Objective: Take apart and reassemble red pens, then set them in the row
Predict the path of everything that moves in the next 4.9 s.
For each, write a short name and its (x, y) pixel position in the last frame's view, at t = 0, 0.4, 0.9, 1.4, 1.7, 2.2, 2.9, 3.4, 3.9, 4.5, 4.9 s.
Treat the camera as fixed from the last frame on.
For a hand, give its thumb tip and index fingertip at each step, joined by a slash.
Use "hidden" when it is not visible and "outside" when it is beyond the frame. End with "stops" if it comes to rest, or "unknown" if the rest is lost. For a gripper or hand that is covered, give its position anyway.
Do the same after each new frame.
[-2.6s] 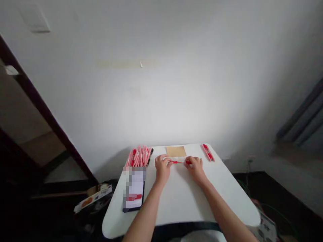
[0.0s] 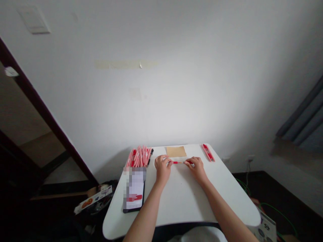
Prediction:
red pen with clear barrel: (181, 163) (181, 163) (180, 162) (181, 162) (181, 163) (181, 163) (183, 161) (189, 160) (198, 162) stops
left hand: (171, 162)/(172, 162) (172, 162)/(172, 162) (172, 162)/(172, 162) (171, 161)/(171, 162) (171, 162)/(172, 162) (171, 163)/(171, 163) (172, 163)/(172, 161) (179, 167)/(178, 166) (175, 167)/(174, 165) (176, 169)/(176, 164) (176, 170)/(176, 165)
right hand: (185, 161)/(185, 163) (184, 163)/(184, 159) (185, 162)/(185, 163) (185, 163)/(185, 161) (185, 162)/(185, 163) (185, 162)/(184, 164) (187, 160)/(188, 161) (196, 155)/(193, 156) (208, 154)/(202, 162) stops

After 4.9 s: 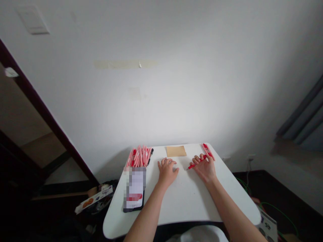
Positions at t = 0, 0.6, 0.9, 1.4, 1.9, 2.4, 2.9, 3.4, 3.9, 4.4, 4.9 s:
red pen with clear barrel: (198, 162) (198, 162) (198, 162) (198, 160) (197, 160) (194, 158) (193, 161) stops
small brown paper: (176, 151) (176, 151) (176, 151) (178, 155) (179, 158) (181, 161) (184, 166) stops
left hand: (177, 169)/(177, 164) (177, 166)/(174, 158) (178, 166)/(174, 158) (176, 166)/(173, 159) (174, 164)/(174, 159) (176, 169)/(176, 165) (180, 172)/(178, 166) stops
right hand: (206, 153)/(202, 160) (205, 154)/(204, 160) (205, 153)/(202, 158) (199, 153)/(196, 152) (200, 154)/(194, 155) (191, 158)/(191, 158) (188, 160)/(187, 159) (186, 161)/(185, 164) stops

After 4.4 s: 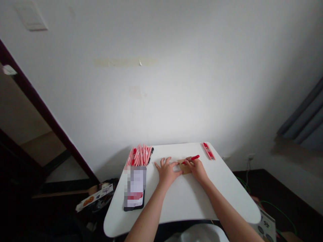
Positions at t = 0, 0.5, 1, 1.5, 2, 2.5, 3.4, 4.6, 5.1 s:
red pen with clear barrel: (190, 161) (191, 160) (192, 160) (197, 157) (199, 158) (200, 161) (196, 157) hidden (203, 156)
small brown paper: (186, 166) (186, 166) (186, 166) (187, 165) (186, 165) (187, 165) (185, 162) (184, 156) (180, 155)
left hand: (182, 173)/(179, 164) (182, 172)/(179, 164) (182, 172)/(179, 164) (181, 172)/(178, 164) (182, 172)/(179, 163) (181, 172)/(179, 164) (182, 170)/(178, 161) (185, 163)/(185, 159) (186, 163)/(184, 157)
right hand: (185, 160)/(184, 163) (186, 160)/(185, 163) (187, 159)/(186, 162) (193, 156)/(190, 156) (198, 153)/(198, 150) (211, 152)/(205, 163) (198, 154)/(196, 150) unknown

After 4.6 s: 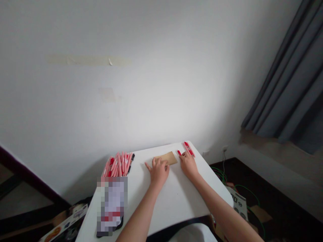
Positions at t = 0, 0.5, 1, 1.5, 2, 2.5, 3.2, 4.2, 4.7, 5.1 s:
red pen with clear barrel: hidden (184, 156) (184, 151) stops

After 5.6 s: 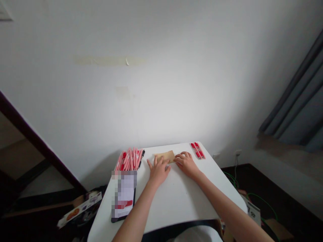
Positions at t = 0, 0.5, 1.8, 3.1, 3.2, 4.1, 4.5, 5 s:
pale pink-red pen: hidden hidden hidden hidden hidden hidden (159, 154) (167, 162)
left hand: (170, 166)/(170, 160) (162, 165)/(161, 160) (155, 164)/(150, 158) (139, 160)/(139, 160) (137, 161)/(138, 160) (139, 161)/(140, 159) (154, 159)/(156, 156) (163, 163)/(166, 160)
right hand: (177, 162)/(174, 161) (174, 160)/(171, 158) (180, 161)/(177, 158) (178, 161)/(175, 159) (175, 161)/(172, 159) (162, 163)/(159, 161) (172, 159)/(168, 152) (175, 161)/(172, 157)

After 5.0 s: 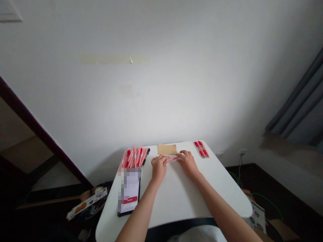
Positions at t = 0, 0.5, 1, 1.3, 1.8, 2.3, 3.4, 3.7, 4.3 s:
left hand: (167, 160)/(170, 158) (166, 162)/(166, 160) (167, 163)/(167, 161) (166, 162)/(167, 163) (164, 162)/(166, 164) (167, 163)/(167, 161) stops

